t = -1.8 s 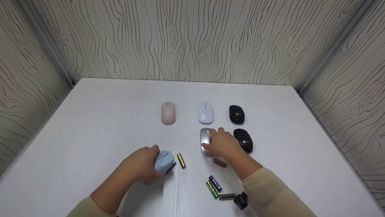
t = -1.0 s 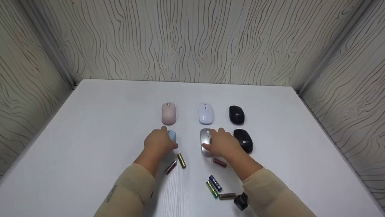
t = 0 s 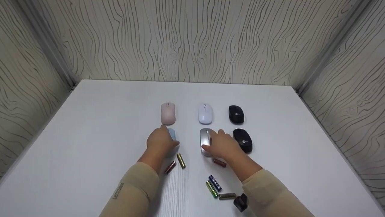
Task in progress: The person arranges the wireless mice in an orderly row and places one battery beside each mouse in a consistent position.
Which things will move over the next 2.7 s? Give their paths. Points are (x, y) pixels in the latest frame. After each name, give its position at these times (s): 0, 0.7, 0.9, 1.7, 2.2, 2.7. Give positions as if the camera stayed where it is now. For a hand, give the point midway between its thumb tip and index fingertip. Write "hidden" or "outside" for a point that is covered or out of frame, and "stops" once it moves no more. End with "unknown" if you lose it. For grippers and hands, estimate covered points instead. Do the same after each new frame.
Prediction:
red battery: (220, 162) (220, 162) (220, 162) (217, 161) (217, 159) (231, 128)
left hand: (175, 139) (175, 139) (176, 139) (167, 140) (164, 142) (163, 143)
right hand: (212, 144) (214, 146) (216, 146) (222, 165) (223, 164) (238, 136)

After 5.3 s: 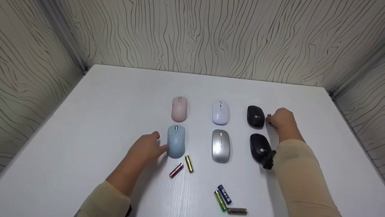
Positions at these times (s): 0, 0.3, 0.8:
right hand: (274, 127) (274, 127) (280, 122)

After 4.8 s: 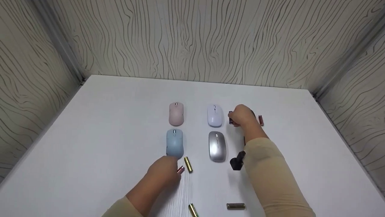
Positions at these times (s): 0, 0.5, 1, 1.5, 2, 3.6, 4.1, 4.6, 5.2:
left hand: (182, 178) (180, 176) (180, 176) (180, 175) (180, 175) outside (164, 211) (172, 188) (170, 184)

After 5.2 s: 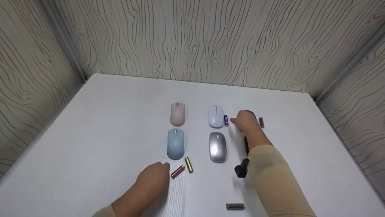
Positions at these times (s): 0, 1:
left hand: (171, 184) (195, 129)

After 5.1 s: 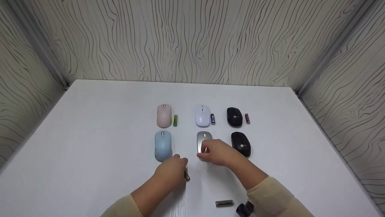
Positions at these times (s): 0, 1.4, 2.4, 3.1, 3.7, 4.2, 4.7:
gold battery: (186, 175) (195, 156) (255, 139) (254, 143) stops
left hand: (191, 177) (179, 186) stops
right hand: (204, 160) (203, 164) (260, 145) (260, 148) (259, 147) (259, 141) (228, 166)

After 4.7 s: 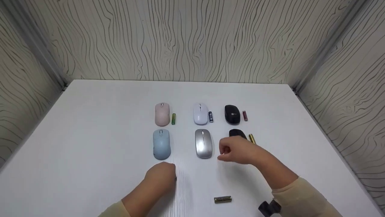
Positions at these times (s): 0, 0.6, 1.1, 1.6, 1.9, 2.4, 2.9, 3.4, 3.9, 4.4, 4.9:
dark bronze battery: (223, 199) (222, 199) (217, 197) (215, 171) (217, 148) (218, 141) (217, 146) stops
right hand: (226, 162) (225, 199) (226, 200) (224, 177) (223, 156) (223, 144) (223, 148) stops

